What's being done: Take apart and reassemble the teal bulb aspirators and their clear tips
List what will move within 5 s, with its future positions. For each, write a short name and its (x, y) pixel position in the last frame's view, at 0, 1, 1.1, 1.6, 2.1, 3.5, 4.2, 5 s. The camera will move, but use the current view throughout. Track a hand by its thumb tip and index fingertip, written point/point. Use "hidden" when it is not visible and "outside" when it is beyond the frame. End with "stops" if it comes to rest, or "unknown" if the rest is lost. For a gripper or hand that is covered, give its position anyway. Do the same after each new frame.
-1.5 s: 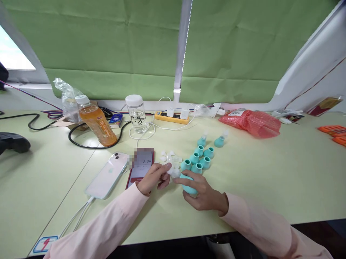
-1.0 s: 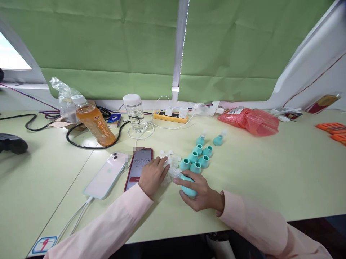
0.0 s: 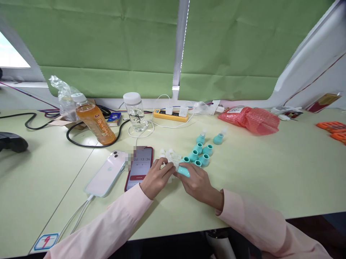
teal aspirator bulb: (184, 172) (192, 178) (190, 180) (190, 181) (192, 175) (191, 181) (189, 179) (188, 200)
clear aspirator tip: (175, 168) hidden hidden hidden (178, 171) (177, 174) (174, 172) (169, 187)
left hand: (173, 170)/(176, 169) (174, 179)/(191, 178) (177, 183)/(194, 184) (174, 181)/(191, 177) (174, 173)/(182, 165) (176, 175)/(179, 166) (166, 164)/(172, 156) (177, 170)/(171, 191)
right hand: (183, 175)/(174, 173) (186, 180)/(183, 170) (185, 184)/(181, 176) (181, 182)/(175, 180) (183, 177)/(185, 172) (182, 180)/(183, 177) (182, 178)/(182, 174) (183, 205)/(186, 202)

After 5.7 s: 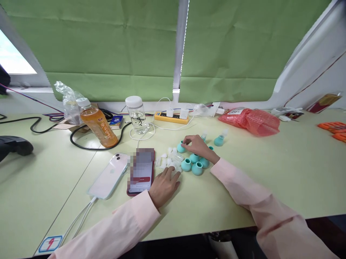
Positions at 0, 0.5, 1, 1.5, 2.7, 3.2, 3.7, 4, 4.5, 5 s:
teal aspirator bulb: (218, 141) (218, 141) (218, 141) (212, 132) (164, 179) (165, 183) (166, 186) (166, 187) (166, 186) (165, 182)
clear aspirator tip: (224, 134) (224, 134) (224, 128) (224, 122) (170, 167) (165, 166) stops
left hand: (177, 181)/(180, 174) (176, 180)/(179, 176) (176, 182)/(179, 176) (180, 183)/(181, 171) (171, 171)/(170, 170) (163, 168)/(171, 172) (164, 172)/(167, 171) (165, 172)/(171, 176) (164, 172)/(169, 174) (167, 173)/(170, 173)
right hand: (183, 145)/(184, 145) (198, 129)/(198, 120) unknown

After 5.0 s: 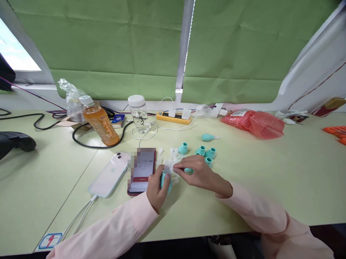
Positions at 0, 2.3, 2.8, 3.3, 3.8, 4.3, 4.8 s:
teal aspirator bulb: (166, 183) (169, 175) (168, 177) (169, 184) (176, 194) (180, 187) (175, 176)
clear aspirator tip: (168, 168) hidden (178, 168) (177, 172) (186, 152) hidden hidden
left hand: (169, 174)/(171, 173) (172, 170)/(173, 167) (177, 176)/(174, 175) (176, 183)/(176, 179) (181, 196)/(184, 192) (186, 191)/(187, 183) (183, 182)/(175, 168)

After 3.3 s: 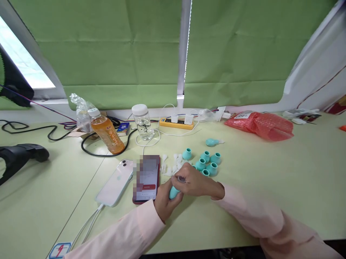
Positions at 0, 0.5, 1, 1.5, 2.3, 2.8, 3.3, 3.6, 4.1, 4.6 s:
teal aspirator bulb: (174, 191) (181, 202) (185, 195) (179, 183) (198, 146) stops
teal aspirator bulb: (211, 142) (211, 142) (211, 142) (211, 142) (211, 143) (211, 158) (189, 182) (187, 178) (202, 143) (195, 155)
clear aspirator tip: (181, 179) (190, 158) hidden hidden hidden hidden hidden hidden hidden hidden
clear aspirator tip: (220, 142) (220, 142) (220, 142) hidden hidden (199, 173) (179, 185) (180, 185) (179, 178) (179, 178)
left hand: (181, 190)/(181, 186) (187, 204)/(189, 200) (191, 198)/(192, 190) (188, 190)/(179, 174) (180, 189)/(185, 182) (185, 193)/(185, 180) (184, 186)/(184, 192) (184, 183)/(182, 191) (183, 182)/(182, 177) (183, 181)/(182, 174)
right hand: (173, 178)/(187, 187) (183, 149)/(196, 157) (187, 161)/(187, 159) (181, 181)/(182, 182) (214, 145)/(206, 136) (212, 165)/(202, 154) (188, 188)/(185, 186) (191, 185)/(191, 187) (198, 147)/(194, 140) (198, 148)/(194, 147)

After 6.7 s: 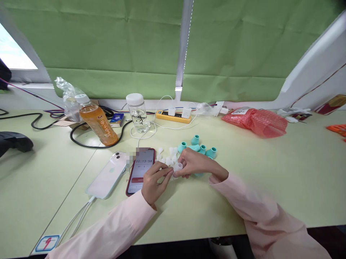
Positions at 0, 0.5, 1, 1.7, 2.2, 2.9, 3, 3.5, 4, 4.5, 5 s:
clear aspirator tip: (177, 168) (181, 173) (172, 164) (214, 131) (189, 144) hidden hidden hidden hidden hidden hidden
left hand: (171, 172)/(176, 171) (175, 178)/(179, 180) (171, 173)/(172, 175) (167, 173)/(169, 177) (169, 179)/(173, 176) (173, 177)/(177, 171) (175, 177)/(177, 171) (176, 175)/(178, 168) (180, 170)/(181, 163) (182, 165)/(183, 158) (183, 164)/(184, 159)
right hand: (177, 176)/(187, 176) (182, 186)/(189, 182) (171, 170)/(174, 169) (210, 136)/(211, 134) (191, 148)/(187, 143) (174, 162)/(176, 159) (174, 161)/(176, 159) (180, 163)/(175, 156) (186, 161)/(184, 158) (194, 160)/(191, 155) (194, 160)/(191, 157)

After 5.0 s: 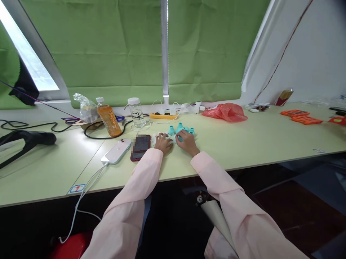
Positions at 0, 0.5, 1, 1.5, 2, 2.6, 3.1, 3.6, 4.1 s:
left hand: (172, 144)/(173, 141) (171, 145)/(173, 144) (170, 144)/(171, 143) (167, 138)/(166, 138) (168, 139)/(167, 137) (164, 136)/(163, 136) (163, 135)/(162, 135) (158, 134)/(158, 131) (164, 134)/(164, 133)
right hand: (178, 137)/(176, 137) (181, 133)/(181, 136) (182, 132)/(183, 139) (183, 132)/(185, 139) (187, 130)/(186, 138) (189, 129)/(188, 138) (179, 136)/(177, 136) (167, 147)/(162, 143) (171, 140)/(169, 135)

